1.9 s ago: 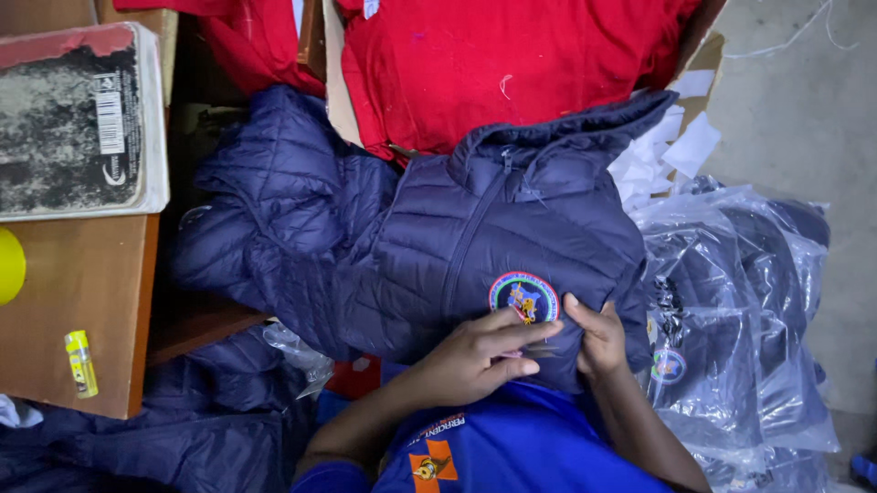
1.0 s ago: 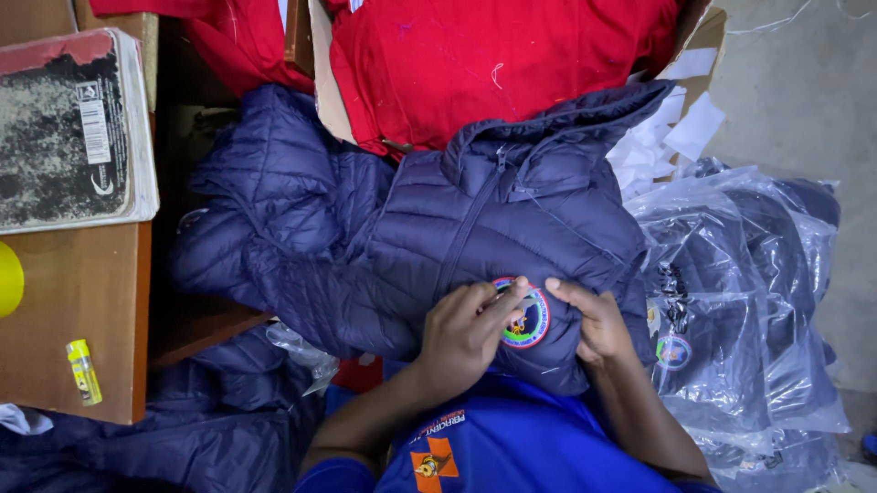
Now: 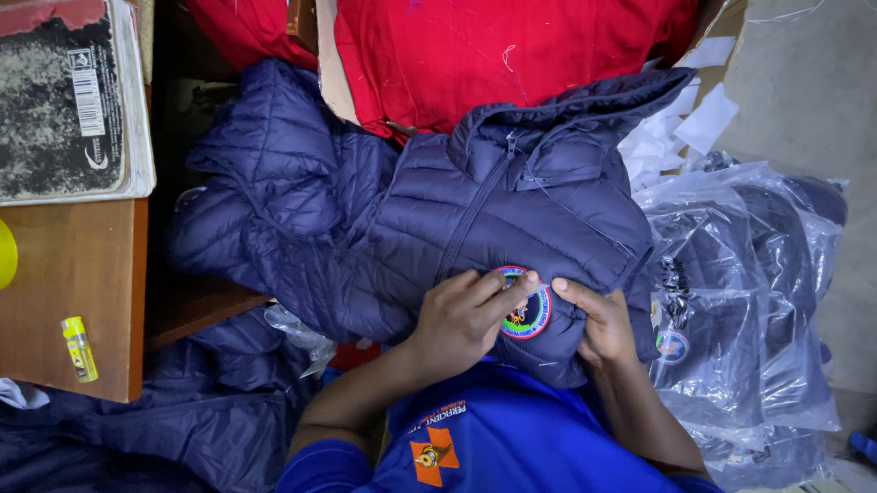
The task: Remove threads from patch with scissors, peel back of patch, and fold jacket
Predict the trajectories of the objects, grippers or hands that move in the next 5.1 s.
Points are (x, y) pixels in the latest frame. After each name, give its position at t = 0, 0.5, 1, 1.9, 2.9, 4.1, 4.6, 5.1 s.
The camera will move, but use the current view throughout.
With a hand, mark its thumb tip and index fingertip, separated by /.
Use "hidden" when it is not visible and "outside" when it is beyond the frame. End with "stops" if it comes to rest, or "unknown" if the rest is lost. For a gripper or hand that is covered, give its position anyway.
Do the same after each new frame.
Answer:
small thread snips: (511, 301) (515, 315) (518, 311) (485, 313) (494, 324) stops
left hand: (520, 303)/(536, 278) (523, 321)/(528, 293) (530, 315)/(533, 293) (498, 315)/(492, 294) (505, 328)/(500, 306) (502, 334)/(497, 310) stops
right hand: (555, 282)/(560, 247) (558, 279)/(565, 240) (583, 276)/(575, 252) (575, 321)/(548, 297) (590, 316)/(572, 273) (587, 322)/(581, 270) (589, 323)/(582, 277) (587, 325)/(576, 271)

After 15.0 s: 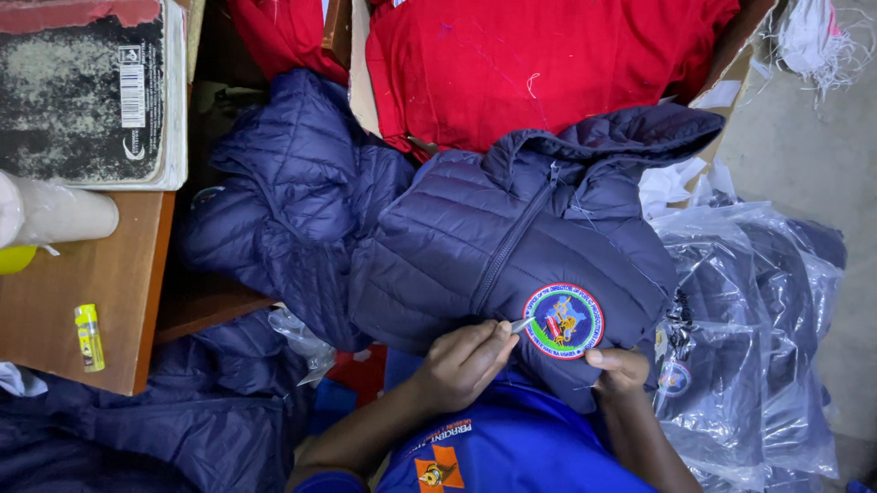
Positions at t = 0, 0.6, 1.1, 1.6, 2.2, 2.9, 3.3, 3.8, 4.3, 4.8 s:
left hand: (516, 342)/(506, 327) (510, 334)/(504, 315) (515, 338)/(509, 316) (504, 332)/(504, 323) (506, 330)/(506, 320) (502, 338)/(500, 329) (499, 329)/(491, 325) (494, 328)/(487, 325) (499, 324)/(500, 318) (509, 347)/(506, 321)
right hand: (592, 351)/(598, 290) (603, 350)/(600, 297) (587, 359)/(577, 308) (604, 354)/(587, 314) (603, 353)/(589, 315) (601, 357)/(588, 318) (600, 357)/(583, 325) (600, 353)/(581, 318) (601, 353)/(585, 325) (587, 354)/(584, 299)

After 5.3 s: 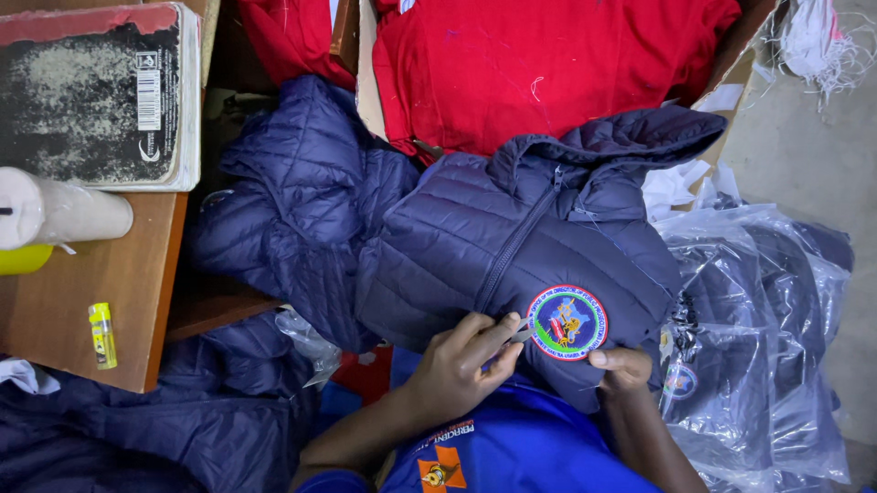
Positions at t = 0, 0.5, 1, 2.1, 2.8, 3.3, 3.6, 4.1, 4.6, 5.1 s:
small thread snips: (514, 336) (515, 338) (498, 372) (525, 317) (513, 310) stops
left hand: (516, 345)/(516, 317) (520, 344)/(518, 318) (531, 394)/(536, 361) (524, 326)/(524, 303) (512, 318)/(515, 291) (514, 318)/(518, 295) (514, 318)/(518, 301) (507, 313)/(515, 302) (516, 318)/(519, 299) (516, 317)/(518, 300)
right hand: (595, 353)/(597, 291) (598, 351)/(597, 292) (585, 350)/(581, 296) (578, 337)/(586, 292) (591, 347)/(580, 300) (607, 347)/(585, 305) (608, 350)/(587, 304) (604, 351)/(583, 304) (593, 353)/(574, 307) (590, 349)/(571, 310)

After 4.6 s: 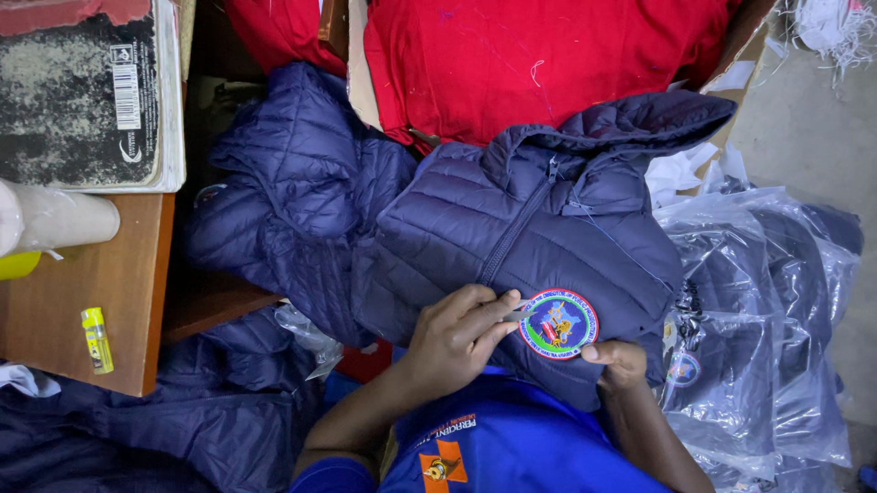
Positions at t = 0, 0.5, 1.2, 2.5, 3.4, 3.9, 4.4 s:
small thread snips: (514, 314) (513, 312) (512, 309) (515, 332) (514, 341) stops
left hand: (515, 320)/(518, 300) (515, 319)/(517, 301) (511, 311)/(516, 303) (526, 342)/(533, 300) (509, 346)/(524, 326) (522, 351)/(534, 324) (509, 343)/(519, 333)
right hand: (595, 349)/(576, 303) (592, 347)/(573, 307) (587, 340)/(571, 300) (580, 313)/(573, 286) (576, 305)/(571, 278) (577, 305)/(574, 272) (576, 306)/(573, 269)

